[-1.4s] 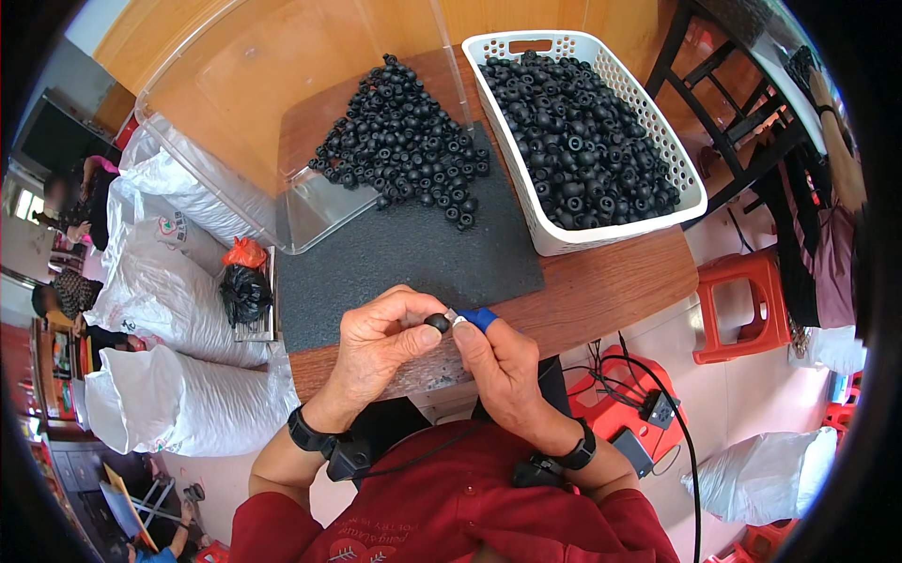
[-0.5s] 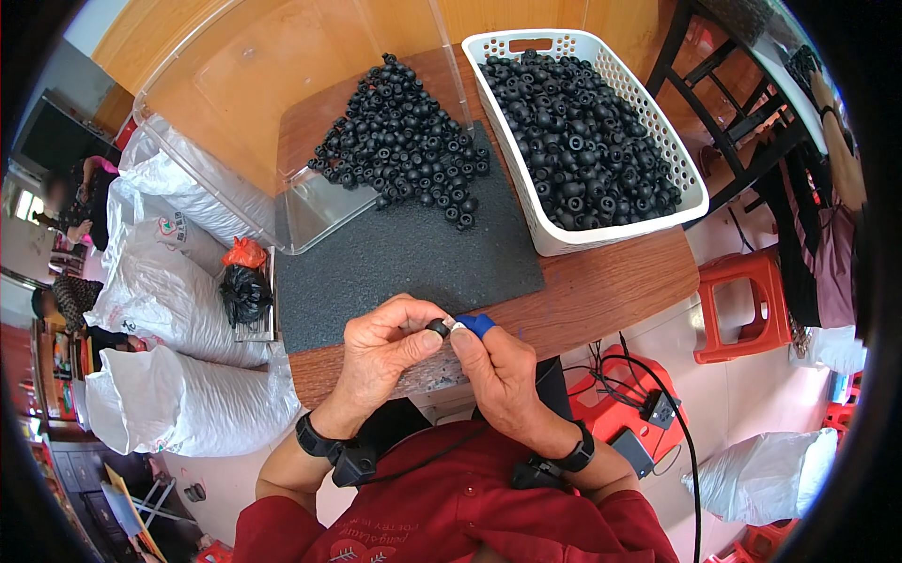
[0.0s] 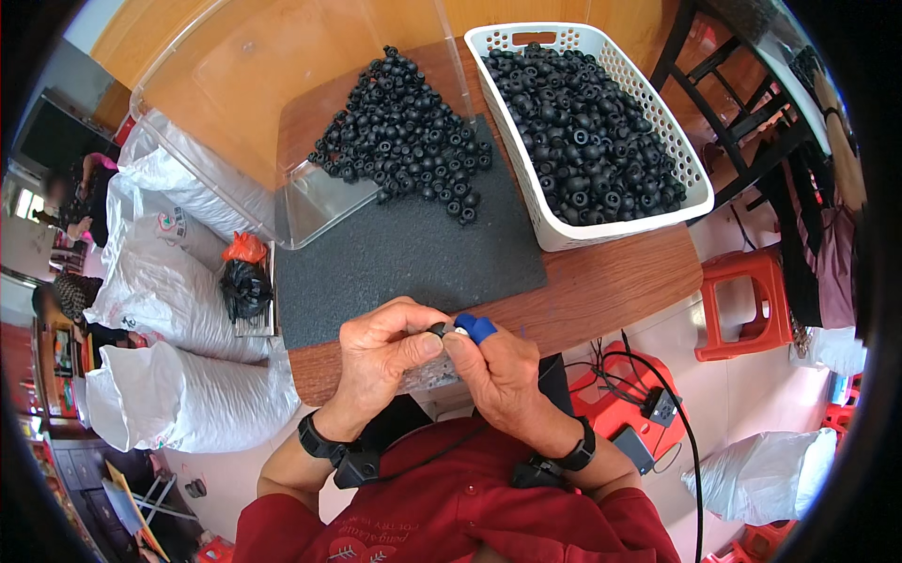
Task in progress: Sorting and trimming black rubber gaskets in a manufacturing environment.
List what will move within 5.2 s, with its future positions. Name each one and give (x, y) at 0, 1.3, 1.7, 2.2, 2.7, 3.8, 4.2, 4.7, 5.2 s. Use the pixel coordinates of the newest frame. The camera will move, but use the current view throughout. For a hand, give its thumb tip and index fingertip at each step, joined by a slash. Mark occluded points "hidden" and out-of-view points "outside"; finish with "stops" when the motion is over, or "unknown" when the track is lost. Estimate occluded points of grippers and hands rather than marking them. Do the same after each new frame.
small trimming knife with white handle: (461, 332) (467, 323) (473, 319) (470, 323) (469, 322) (458, 325) (457, 328) (453, 339) (460, 325)
black rubber gasket: (438, 331) (560, 174) hidden hidden hidden hidden hidden hidden hidden
black rubber gasket: (454, 208) (454, 208) (454, 208) (449, 220) (444, 231) (436, 325) stops
left hand: (445, 345)/(444, 324) (556, 189)/(560, 158) (433, 171)/(438, 148) (444, 230)/(449, 212) (439, 237)/(443, 222) (436, 338)/(438, 310) (437, 339)/(439, 314) (435, 348)/(438, 324) (444, 342)/(442, 324)
right hand: (450, 341)/(459, 344) (460, 333)/(453, 343) (467, 329)/(459, 341) (465, 331)/(461, 345) (464, 331)/(460, 346) (455, 337)/(455, 341) (450, 338)/(459, 340) (442, 349)/(456, 350) (454, 334)/(449, 339)

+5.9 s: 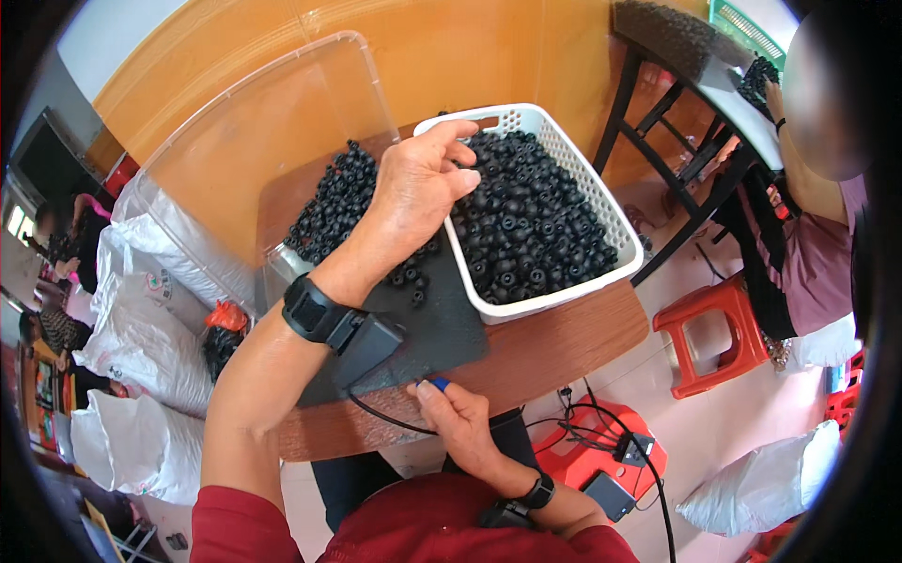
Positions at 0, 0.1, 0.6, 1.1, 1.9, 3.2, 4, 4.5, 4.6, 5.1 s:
small trimming knife with white handle: (421, 384) (427, 382) (423, 384) (427, 385) (415, 385) (411, 397) (430, 383) stops
black rubber gasket: (419, 297) (419, 297) (423, 296) (403, 320) (390, 388) (393, 391) (413, 384) hidden hidden hidden
left hand: (468, 181)/(473, 142) (434, 209)/(439, 186) (429, 306)/(418, 290) (403, 323)/(399, 315) (390, 393)/(399, 379) (387, 394)/(400, 383) (413, 392)/(417, 376) (517, 208)/(521, 176) (462, 208)/(468, 185) (416, 286)/(433, 271)
right hand: (424, 391)/(419, 408) (426, 388)/(420, 404) (425, 391)/(419, 406) (428, 390)/(413, 394) (414, 397)/(411, 393) (398, 406)/(410, 408) (430, 392)/(421, 393) (435, 387)/(424, 391) (438, 387)/(427, 394) (436, 389)/(421, 387)

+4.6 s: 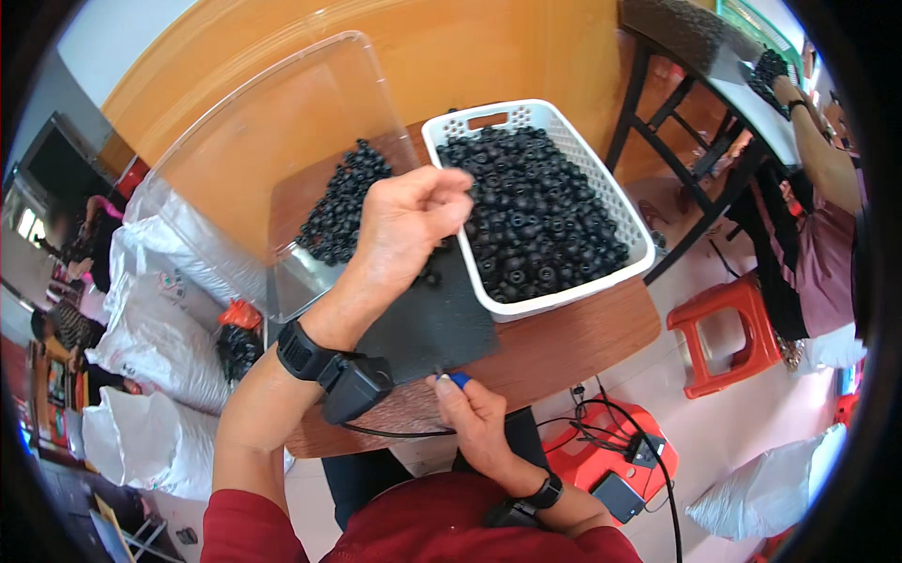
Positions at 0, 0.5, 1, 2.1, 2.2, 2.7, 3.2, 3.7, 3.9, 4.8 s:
small trimming knife with white handle: (443, 377) (438, 380) (441, 379) (397, 387) (396, 387) (392, 396) (394, 400) (405, 391) (408, 390) (428, 383)
black rubber gasket: (431, 279) (435, 273) (439, 268) (372, 392) (372, 392) (367, 397) (371, 399) (376, 402) (383, 400) (404, 385)
left hand: (462, 207)/(469, 183) (421, 286)/(437, 270) (439, 295)/(437, 287) (371, 398)/(381, 377) (371, 398)/(381, 377) (371, 404)/(378, 384) (371, 405)/(379, 388) (383, 411)/(386, 387) (388, 409)/(391, 390) (399, 390)/(409, 372)
right hand: (442, 388)/(432, 394) (441, 390)/(426, 388) (442, 387)/(429, 386) (393, 397)/(398, 402) (392, 398)/(398, 403) (384, 406)/(397, 403) (386, 410)/(399, 409) (390, 403)/(402, 410) (396, 402)/(401, 402) (418, 394)/(424, 386)

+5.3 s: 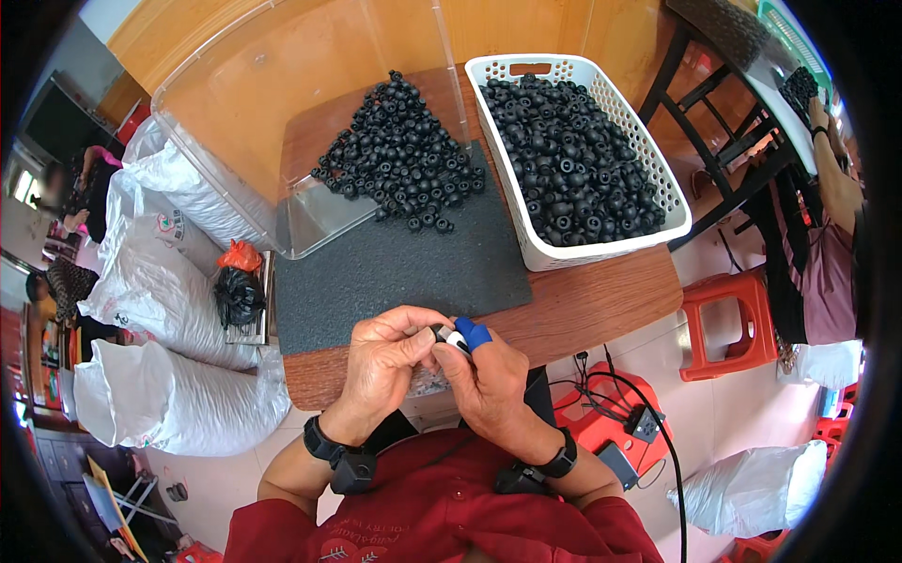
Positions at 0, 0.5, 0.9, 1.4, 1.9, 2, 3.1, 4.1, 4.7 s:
black rubber gasket: (437, 332) (435, 334) (452, 317) hidden hidden hidden hidden hidden hidden
black rubber gasket: (443, 225) (443, 225) (443, 225) (443, 225) (443, 225) (440, 233) (416, 321) (419, 341) (417, 344)
left hand: (431, 332)/(443, 318) (427, 333)/(439, 319) (445, 312)/(456, 304) (476, 83)/(475, 70) (434, 233)/(444, 212) (450, 244)/(449, 225) (418, 334)/(422, 304) (423, 351)/(425, 328) (418, 352)/(424, 332)
right hand: (436, 351)/(457, 326) (436, 348)/(455, 326) (453, 344)/(463, 337) (458, 342)/(464, 347) (457, 342)/(462, 340) (457, 343)/(463, 343) (445, 342)/(448, 331) (428, 352)/(446, 352) (437, 354)/(441, 350)

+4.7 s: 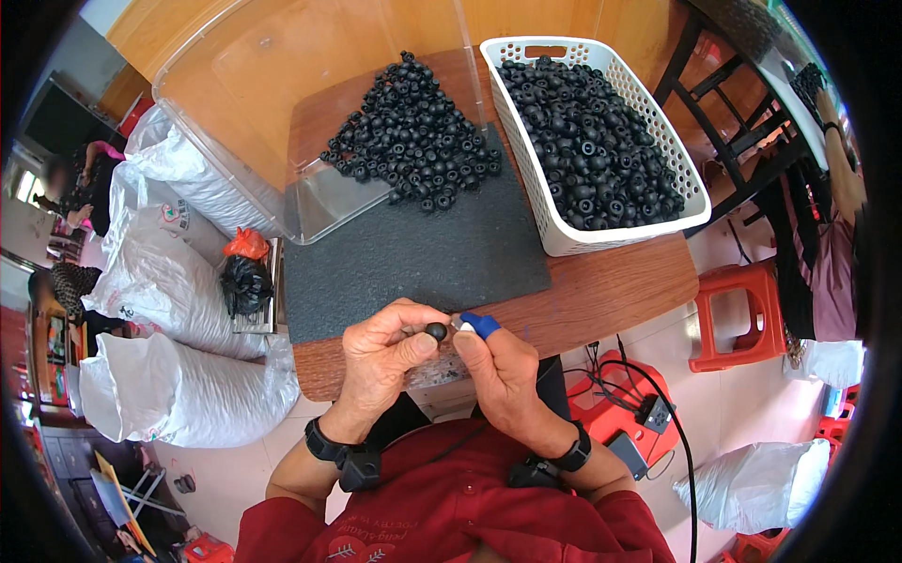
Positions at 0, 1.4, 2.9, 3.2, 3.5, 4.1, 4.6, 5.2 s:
small trimming knife with white handle: (465, 327) (483, 315) (479, 317) (477, 318) (477, 317) (479, 312) (457, 320) (454, 326)
black rubber gasket: hidden hidden (435, 236) (437, 238) (440, 250) (429, 296) (431, 321) (432, 330)
left hand: (436, 340)/(441, 319) (447, 141)/(453, 118) (429, 246)/(424, 228) (436, 247)/(433, 229) (440, 259)/(435, 239) (441, 308)/(440, 286) (429, 331)/(434, 306) (433, 339)/(436, 314)
right hand: (455, 342)/(458, 338) (477, 327)/(475, 330) (472, 330)/(474, 332) (471, 331)/(472, 330) (472, 331)/(472, 326) (477, 323)/(472, 322) (451, 331)/(455, 331) (443, 340)/(455, 329)

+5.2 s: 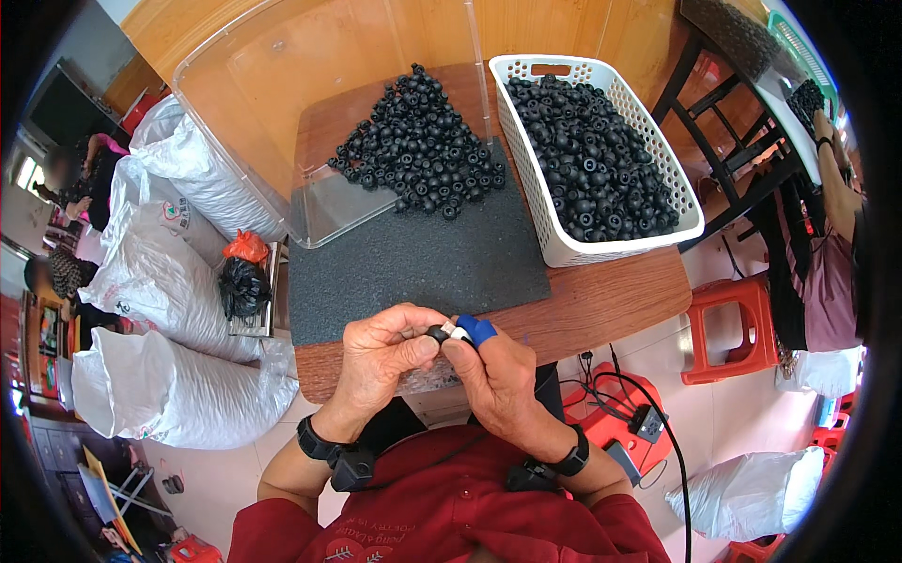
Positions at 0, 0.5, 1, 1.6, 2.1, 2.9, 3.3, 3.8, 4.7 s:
small trimming knife with white handle: (458, 332) (455, 347) (463, 329) (466, 326) (472, 321) (477, 324) (474, 325) (462, 314) (451, 323)
black rubber gasket: hidden hidden hidden hidden hidden hidden (398, 211) (428, 307) (429, 323)
left hand: (438, 344)/(441, 320) (435, 353)/(442, 335) (441, 350)/(440, 325) (444, 326)/(444, 309) (585, 88)/(581, 61) (413, 212)/(410, 188) (403, 218)/(396, 204) (417, 301)/(432, 291) (424, 327)/(431, 313)
right hand: (448, 345)/(459, 336) (441, 358)/(452, 343) (454, 341)/(455, 341) (464, 338)/(453, 340) (471, 333)/(457, 337) (476, 333)/(460, 333) (475, 334)/(460, 337) (450, 324)/(451, 320) (450, 332)/(456, 341)

